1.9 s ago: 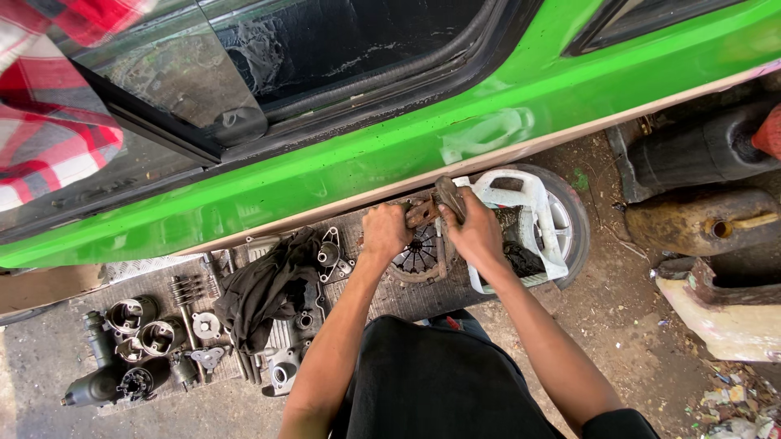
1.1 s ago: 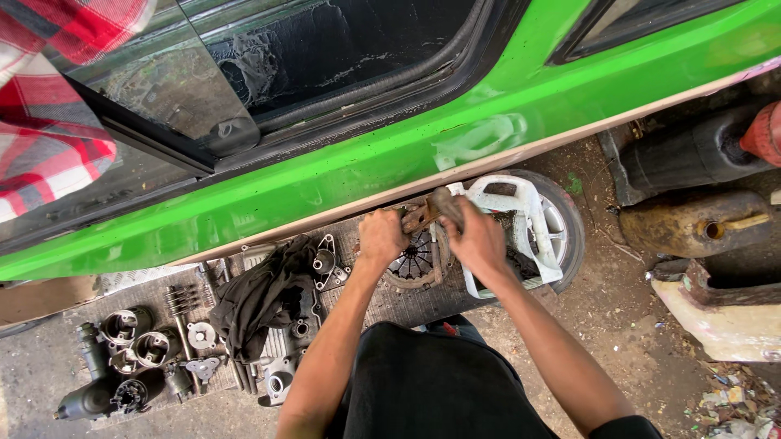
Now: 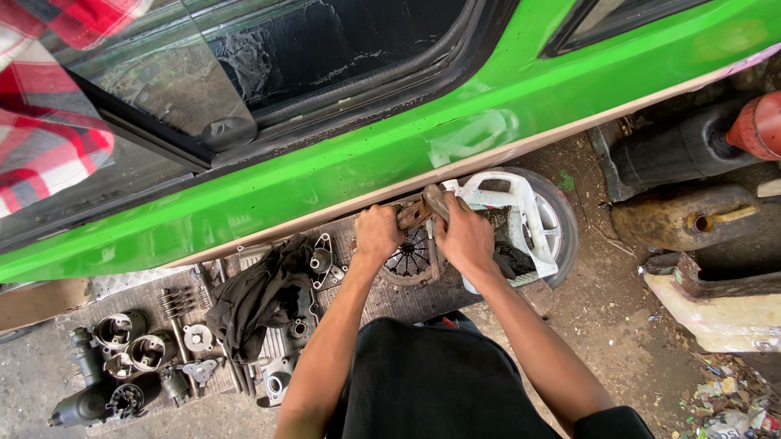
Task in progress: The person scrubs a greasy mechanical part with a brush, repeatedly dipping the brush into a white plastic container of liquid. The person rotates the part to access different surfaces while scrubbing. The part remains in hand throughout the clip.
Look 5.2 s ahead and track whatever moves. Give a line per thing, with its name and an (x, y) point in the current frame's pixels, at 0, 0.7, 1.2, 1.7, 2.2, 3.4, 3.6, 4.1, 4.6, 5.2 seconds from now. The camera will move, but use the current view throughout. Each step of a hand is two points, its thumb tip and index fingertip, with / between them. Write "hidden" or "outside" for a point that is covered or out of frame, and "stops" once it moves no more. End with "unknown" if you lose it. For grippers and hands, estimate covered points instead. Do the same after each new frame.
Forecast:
rusty greasy metal bracket: (411, 215) (409, 216) (409, 221) (413, 215) (413, 218) (412, 205) (413, 205) (414, 213) (419, 215) (392, 227)
wire brush: (444, 209) (443, 210) (443, 213) (450, 203) (451, 210) (464, 200) (464, 199) (469, 212) (475, 201) (435, 226)
left hand: (394, 234)/(388, 224) (391, 233)/(388, 225) (389, 231)/(392, 221) (393, 231)/(391, 222) (393, 232)/(392, 225) (388, 218)/(386, 208) (391, 217)/(385, 207) (388, 225)/(394, 214) (395, 224)/(395, 214) (384, 244)/(368, 209)
right hand: (444, 216)/(449, 192) (450, 221)/(455, 198) (426, 215)/(435, 187) (448, 210)/(455, 198) (454, 216)/(459, 193) (456, 219)/(457, 192) (459, 221)/(466, 185) (464, 220)/(470, 198) (450, 201)/(492, 174) (417, 252)/(437, 194)

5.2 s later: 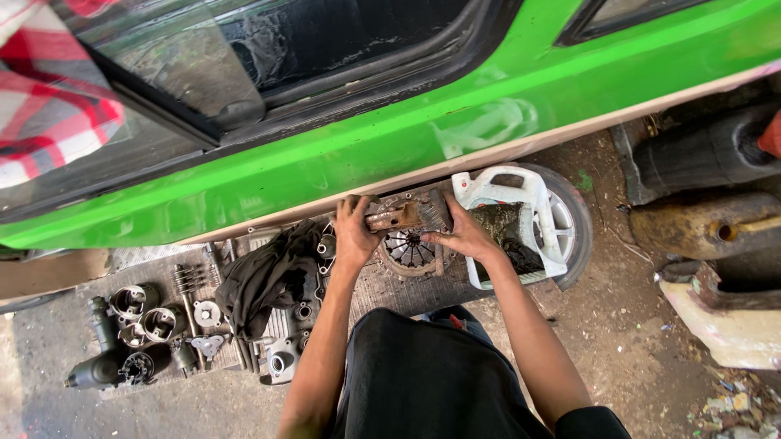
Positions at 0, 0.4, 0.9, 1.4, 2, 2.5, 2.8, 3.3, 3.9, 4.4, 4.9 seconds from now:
wire brush: (439, 218) (449, 203) (422, 219) (417, 224) (420, 209) (424, 222) (421, 231) (443, 213) (444, 205) (438, 216) (448, 204)
left hand: (387, 234)/(373, 197) (369, 228)/(367, 215) (366, 225)/(366, 220) (372, 226)/(369, 210) (380, 231)/(371, 219) (383, 235)/(375, 224) (381, 243)/(382, 222) (387, 244)/(385, 230) (392, 246)/(391, 230) (396, 246)/(392, 221) (393, 244)/(393, 233)
right hand: (420, 243)/(444, 186) (444, 209)/(461, 181) (416, 234)/(431, 201) (413, 231)/(427, 203) (414, 222)/(424, 204) (416, 225)/(429, 212) (421, 228)/(444, 220) (432, 210)/(450, 210) (435, 209)/(446, 216) (431, 211)/(445, 210) (438, 208)/(455, 212)

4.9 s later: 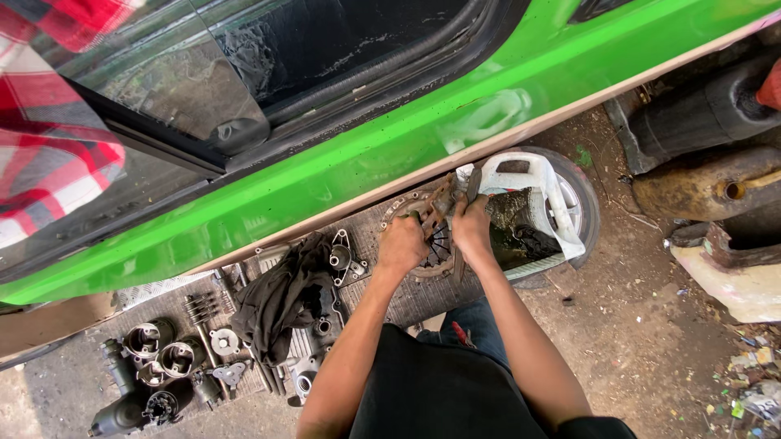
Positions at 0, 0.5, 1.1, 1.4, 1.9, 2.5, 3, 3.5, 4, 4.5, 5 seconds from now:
wire brush: (469, 198) (457, 213) (476, 201) (470, 212) (469, 205) (469, 195) (454, 213) (470, 203) (457, 199) (470, 194) (450, 203)
left hand: (417, 245)/(415, 234) (419, 244)/(413, 231) (415, 247)/(412, 230) (421, 246)/(415, 233) (417, 244)/(414, 237) (418, 242)/(411, 230) (415, 239)/(412, 231) (416, 240)/(408, 231) (408, 240)/(407, 237) (412, 230)/(405, 225) (410, 229)/(405, 227)
right hand: (460, 203)/(477, 205) (453, 210)/(467, 208) (470, 199)/(480, 199) (462, 217)/(470, 214) (461, 215)/(470, 209) (458, 216)/(472, 204) (448, 217)/(464, 201) (462, 210)/(473, 186) (457, 211)/(457, 191) (458, 206)/(456, 188) (456, 213)/(456, 192)

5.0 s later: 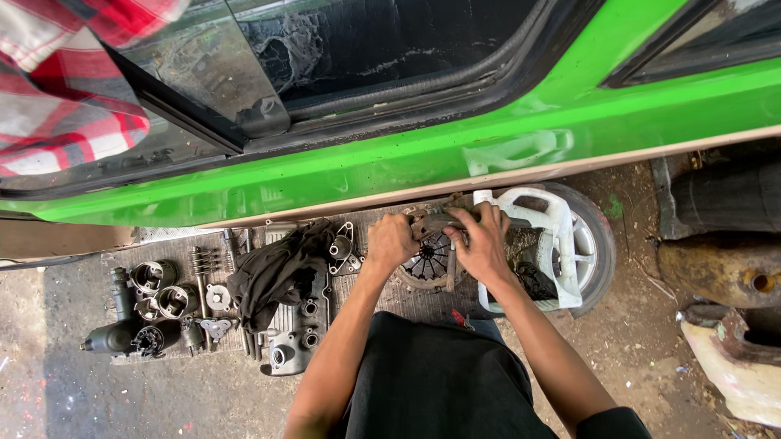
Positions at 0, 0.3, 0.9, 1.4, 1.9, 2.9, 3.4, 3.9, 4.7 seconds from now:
wire brush: (453, 222) (451, 224) (456, 223) (468, 221) (461, 223) (473, 222) (473, 217) stops

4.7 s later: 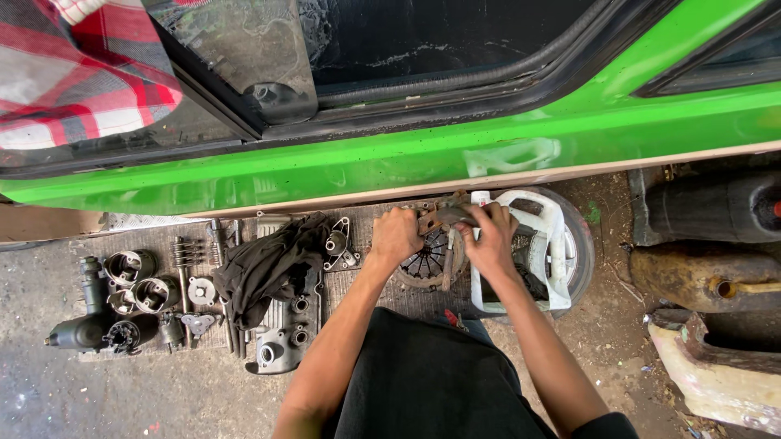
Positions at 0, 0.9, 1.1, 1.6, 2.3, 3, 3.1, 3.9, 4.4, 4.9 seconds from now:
rusty greasy metal bracket: (428, 219) (430, 221) (431, 220) (430, 221) (430, 222) (427, 218) (421, 221) (396, 229) (392, 241) (410, 244)
wire brush: (466, 217) (471, 216) (473, 218) (468, 218) (463, 216) (461, 224) (459, 228) (451, 241) (433, 240) (441, 258)
left hand: (412, 236)/(409, 230) (409, 239)/(407, 235) (412, 239)/(409, 230) (409, 241)/(407, 234) (407, 237)/(409, 232) (408, 236)/(411, 220) (409, 241)/(412, 211) (382, 257)/(381, 221) (387, 260)/(391, 231) (394, 265)/(405, 235)
right hand: (465, 229)/(467, 211) (465, 229)/(468, 215) (464, 226)/(468, 209) (465, 225)/(466, 210) (462, 222)/(464, 205) (459, 235)/(471, 219) (455, 234)/(467, 223) (443, 254)/(461, 235) (426, 256)/(446, 241) (436, 251)/(461, 240)

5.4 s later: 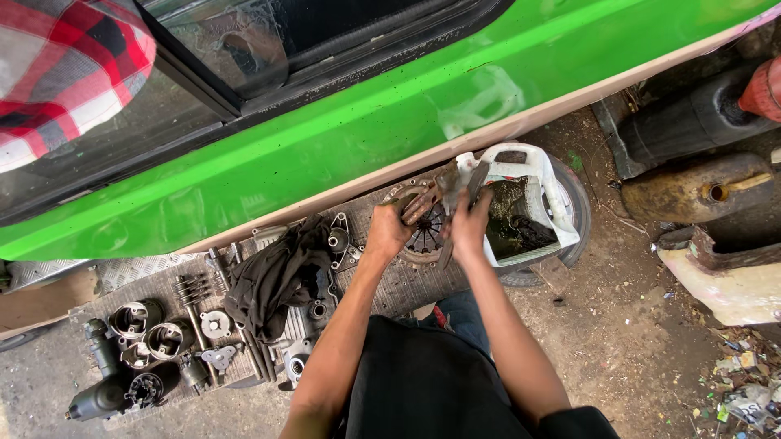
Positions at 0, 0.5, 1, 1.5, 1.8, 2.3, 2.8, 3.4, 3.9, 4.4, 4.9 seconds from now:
rusty greasy metal bracket: (421, 204) (421, 205) (421, 199) (421, 201) (418, 198) (419, 198) (419, 193) (415, 184) (419, 186) (419, 189) (421, 193)
wire brush: (465, 200) (453, 213) (463, 193) (458, 201) (452, 207) (465, 179) (445, 213) (456, 186) (443, 204) (463, 178) (449, 214)
right hand: (457, 198)/(470, 194) (451, 203)/(463, 194) (455, 193)/(476, 185) (448, 206)/(469, 195) (447, 206)/(462, 191) (455, 194)/(477, 177) (440, 206)/(476, 189) (441, 202)/(473, 193) (439, 197)/(465, 180) (440, 197)/(462, 179) (442, 223)/(455, 207)

